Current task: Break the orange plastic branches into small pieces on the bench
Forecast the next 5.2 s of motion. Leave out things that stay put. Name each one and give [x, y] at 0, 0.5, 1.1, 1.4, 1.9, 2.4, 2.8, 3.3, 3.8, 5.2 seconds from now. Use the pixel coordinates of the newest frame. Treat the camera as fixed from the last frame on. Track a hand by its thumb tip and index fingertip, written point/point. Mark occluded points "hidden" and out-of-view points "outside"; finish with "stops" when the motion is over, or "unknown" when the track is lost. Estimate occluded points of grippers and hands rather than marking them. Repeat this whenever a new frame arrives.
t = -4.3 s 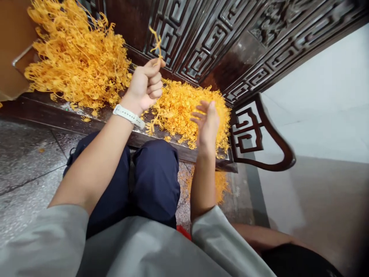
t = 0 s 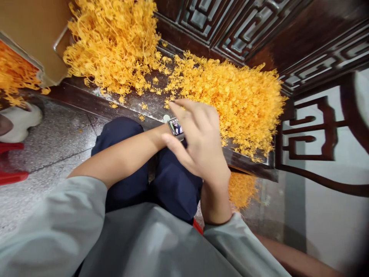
tangled bunch of orange plastic branches: [112, 45] [112, 45] [112, 45] [112, 45] [112, 45] [111, 21] [121, 11] [151, 27] [116, 2] [132, 13]
orange plastic branch: hidden hidden hidden hidden hidden hidden [181, 39] outside outside [207, 14]
right hand: [163, 134]/[167, 109] [158, 128]/[162, 101] [142, 141]/[145, 137] [146, 93]/[146, 94] [142, 75]/[145, 82] [151, 61]/[148, 60] [186, 43]/[181, 42] outside outside [192, 144]/[186, 171]

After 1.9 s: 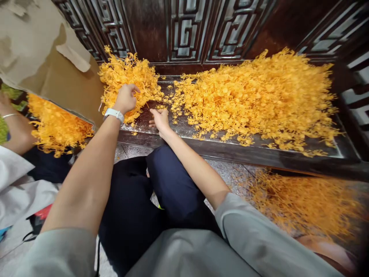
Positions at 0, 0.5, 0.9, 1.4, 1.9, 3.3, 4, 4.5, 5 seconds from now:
tangled bunch of orange plastic branches: [128, 83] [122, 88] [128, 79] [147, 77] [126, 76] [137, 75] stops
orange plastic branch: hidden hidden [167, 76] [169, 50] outside [177, 56] [223, 38] [264, 26] [265, 64]
left hand: [132, 99]/[139, 94] [147, 108]/[141, 92] [151, 98]/[139, 82] [151, 101]/[146, 89] [148, 99]/[138, 88] [178, 36]/[173, 59] [202, 54]/[201, 57] [237, 62]/[214, 77] [241, 102]/[226, 108]
right hand: [148, 108]/[152, 111] [153, 96]/[151, 96] [172, 76]/[168, 77] [175, 39]/[182, 40] outside [155, 148]/[172, 170] [247, 52]/[251, 64] [254, 38]/[254, 45] [315, 26]/[312, 35]

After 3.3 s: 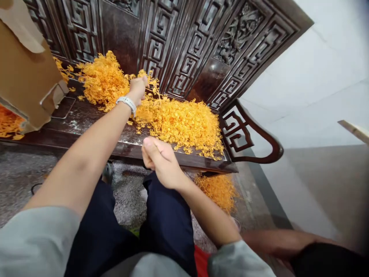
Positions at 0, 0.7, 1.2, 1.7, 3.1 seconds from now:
orange plastic branch: [150, 83] [178, 85] [196, 87] [197, 105] hidden
left hand: [152, 71]/[147, 84] [167, 88]/[166, 90] [185, 100]/[174, 104] [187, 122]/[180, 124] unknown
right hand: [142, 137]/[149, 159] [189, 96]/[191, 104] [192, 91]/[192, 94] [212, 96]/[211, 99] [264, 151]/[245, 161]

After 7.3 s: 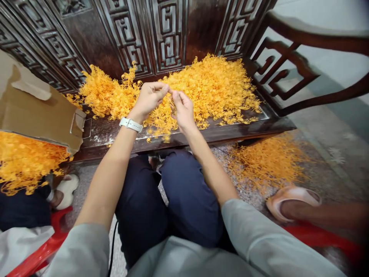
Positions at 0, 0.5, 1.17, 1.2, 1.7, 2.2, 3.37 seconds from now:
orange plastic branch: [170, 89] [171, 54] [155, 57] [154, 57] [178, 61] [131, 72] [150, 61]
right hand: [179, 88]/[169, 96] [187, 101]/[187, 117] [256, 121]/[236, 141] [264, 120]/[240, 140] [186, 78]/[180, 89] [197, 104]/[189, 115] unknown

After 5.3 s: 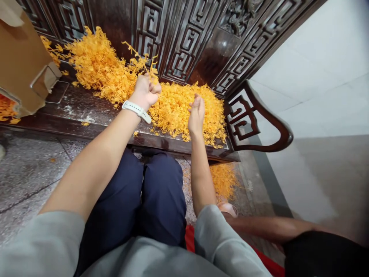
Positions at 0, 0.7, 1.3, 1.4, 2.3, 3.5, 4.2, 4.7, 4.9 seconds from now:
orange plastic branch: [141, 62] [164, 76] [181, 87] [180, 94] hidden hidden hidden hidden hidden
small orange plastic sprig: hidden hidden hidden hidden hidden [172, 136] [194, 127] [183, 106] [186, 102]
right hand: [199, 98]/[192, 92] [189, 152]/[186, 161] [177, 138]/[176, 133] [170, 137]/[171, 130] [184, 181]/[182, 188] [186, 159]/[183, 160] [197, 130]/[199, 130] [184, 132]/[185, 134] [180, 132]/[184, 129]

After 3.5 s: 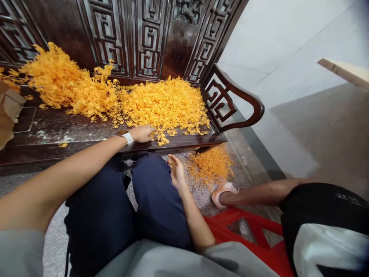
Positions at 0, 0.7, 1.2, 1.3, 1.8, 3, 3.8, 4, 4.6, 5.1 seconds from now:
small orange plastic sprig: [157, 135] [172, 123] [154, 105] [157, 101] [165, 107] hidden hidden hidden hidden hidden
small orange plastic sprig: hidden hidden hidden hidden hidden [149, 103] [174, 103] [173, 97] [170, 106] [161, 103]
left hand: [152, 139]/[154, 134] [170, 119]/[162, 126] [155, 98]/[154, 99] [158, 92]/[158, 96] [167, 104]/[168, 109] [146, 99]/[149, 104] [164, 118]/[167, 120] [163, 114]/[166, 116] [165, 110]/[164, 115] [158, 108]/[160, 109]
right hand: [174, 155]/[171, 156] [174, 125]/[178, 124] [161, 130]/[165, 131] [157, 130]/[162, 126] [171, 114]/[173, 118] [174, 91]/[168, 90] [179, 78]/[178, 96] [176, 73]/[178, 91] [192, 87]/[197, 92] [172, 86]/[168, 95]

